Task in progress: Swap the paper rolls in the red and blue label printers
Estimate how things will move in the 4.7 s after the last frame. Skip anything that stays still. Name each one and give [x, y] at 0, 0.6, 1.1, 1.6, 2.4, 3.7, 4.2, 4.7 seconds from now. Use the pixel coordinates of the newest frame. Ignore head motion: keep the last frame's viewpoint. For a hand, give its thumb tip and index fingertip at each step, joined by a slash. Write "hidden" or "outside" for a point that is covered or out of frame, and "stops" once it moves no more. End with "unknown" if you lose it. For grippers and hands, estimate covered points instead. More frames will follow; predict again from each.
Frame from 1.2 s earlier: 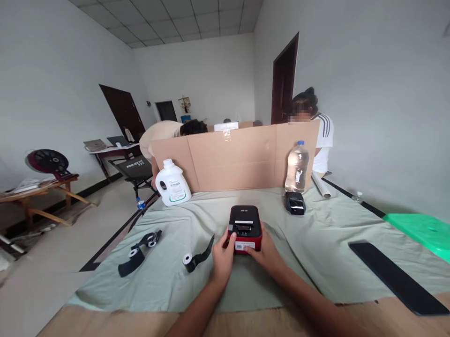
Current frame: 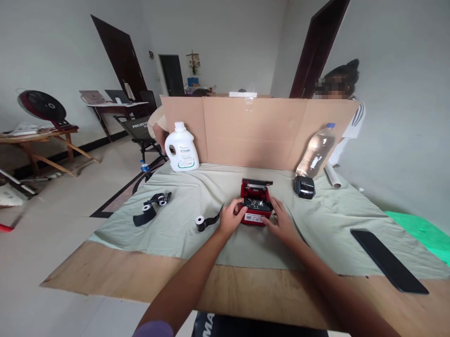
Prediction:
red and black label printer: [256, 205] [257, 201] [256, 200] [255, 201] [256, 202] [257, 197] [257, 194] [258, 198]
black paper roll: [256, 199] [254, 189] [254, 187] [255, 186] [254, 199] [179, 194] [189, 201] [189, 201]
black paper roll: [201, 223] [201, 223] [201, 223] [201, 223] [201, 223] [201, 223] [201, 224] [210, 198]
right hand: [264, 217]/[269, 196] [258, 187]/[256, 192] [261, 190]/[259, 193] [257, 189]/[257, 192] [262, 188]/[256, 189] [175, 197]/[177, 193] [191, 220]/[189, 210] [212, 199]/[213, 193]

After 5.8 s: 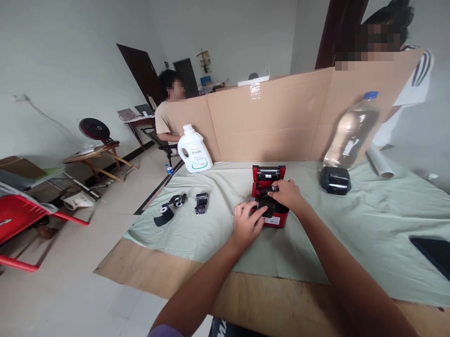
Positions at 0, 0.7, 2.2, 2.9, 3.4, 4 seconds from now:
red and black label printer: [271, 199] [270, 199] [269, 201] [228, 174] [201, 171] [202, 174]
left hand: [260, 214]/[266, 207] [261, 214]/[267, 205] [260, 212]/[254, 194] [225, 189]/[217, 169] [198, 177]/[195, 167] [207, 198]/[200, 194]

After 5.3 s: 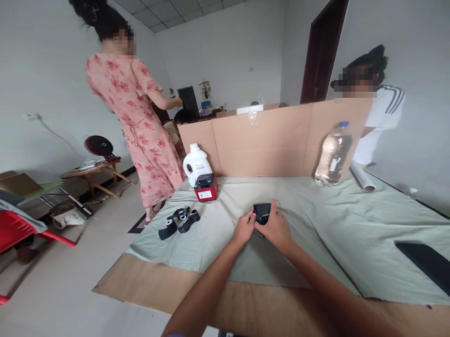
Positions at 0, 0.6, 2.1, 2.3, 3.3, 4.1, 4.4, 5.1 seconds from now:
black paper roll: [191, 219] [191, 219] [191, 219] [191, 219] [191, 219] [200, 215] [265, 208] [263, 213]
black paper roll: hidden hidden [264, 214] [264, 213] [208, 207] stops
left hand: [254, 214]/[254, 208] [251, 222]/[256, 215] [256, 221]/[256, 214] [256, 221]/[256, 214] [253, 220]/[254, 214] [250, 218]/[253, 213] [255, 220]/[254, 208] [263, 227]/[266, 220]
right hand: [258, 219]/[276, 199] [271, 217]/[274, 209] [274, 205]/[268, 202] [269, 212]/[266, 210] [204, 204]/[205, 202] [206, 212]/[198, 202] [265, 205]/[260, 202] [263, 209]/[259, 206]

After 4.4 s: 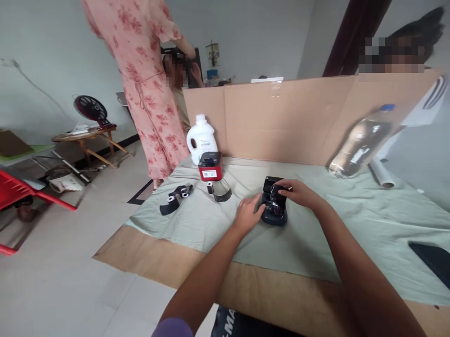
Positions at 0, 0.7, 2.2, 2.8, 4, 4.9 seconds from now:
dark blue label printer: [274, 205] [278, 206] [275, 210] [271, 211] [338, 182] [336, 181]
left hand: [264, 206]/[264, 194] [273, 214]/[277, 207] [268, 210]/[273, 199] [274, 227]/[274, 206] [338, 195]/[338, 178] [211, 176]/[209, 171]
right hand: [278, 192]/[273, 188] [273, 195]/[269, 192] [280, 200]/[276, 196] [284, 215]/[278, 201] unknown

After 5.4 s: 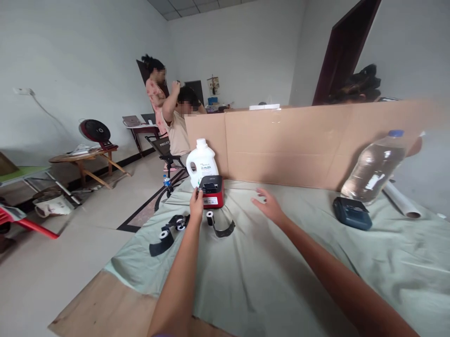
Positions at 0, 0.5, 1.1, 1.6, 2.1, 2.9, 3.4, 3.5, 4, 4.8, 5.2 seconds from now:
red and black label printer: [216, 190] [220, 188] [289, 228] [289, 233] [289, 232] [291, 237] [290, 235] [289, 235] [289, 230] stops
black paper roll: hidden hidden hidden hidden hidden [290, 224] [288, 226] [286, 227] [197, 221] stops
black paper roll: [211, 219] [211, 219] [211, 219] [211, 219] [211, 219] [211, 219] [211, 219] [211, 219] [211, 219] [223, 221] [217, 209]
right hand: [253, 198]/[255, 188] [216, 198]/[227, 177] [292, 255]/[313, 222] [291, 258]/[313, 227] [296, 260]/[307, 228] [290, 221]/[279, 221] [269, 219]/[265, 211] [263, 212]/[259, 203] [196, 219]/[193, 211] [213, 221]/[219, 213] [213, 207]/[214, 204]

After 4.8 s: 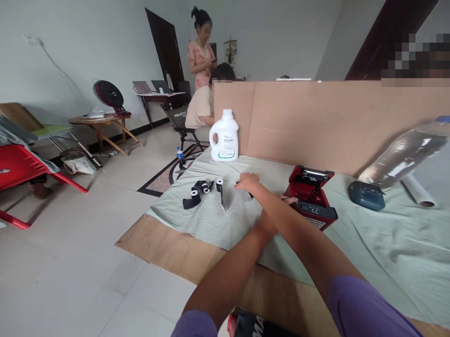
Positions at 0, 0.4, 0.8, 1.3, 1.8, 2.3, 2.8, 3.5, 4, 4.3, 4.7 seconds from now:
red and black label printer: [311, 200] [313, 198] [312, 206] [315, 208] [322, 209] [322, 209] [322, 209] [322, 203] [322, 204] [322, 204] [314, 205]
black paper roll: [247, 188] [246, 176] [293, 181] [333, 181] [331, 184] [331, 183] [316, 199] [320, 198] hidden hidden hidden
left hand: [295, 213]/[298, 201] [294, 218]/[299, 202] [297, 216]/[297, 203] [296, 212]/[296, 204] [327, 178]/[317, 179] [333, 185]/[311, 175] [326, 213]/[311, 193] [325, 220]/[320, 211] [323, 219]/[321, 217] [331, 219]/[325, 205] [297, 195]/[290, 182]
right hand: [235, 189]/[240, 183] [240, 175]/[239, 174] [300, 182]/[290, 175] [323, 181]/[319, 176] [315, 186]/[316, 180] [338, 185]/[329, 177] [317, 199]/[309, 191] [323, 184]/[324, 189] [331, 198]/[325, 185] [329, 201]/[321, 187] [332, 200]/[321, 187]

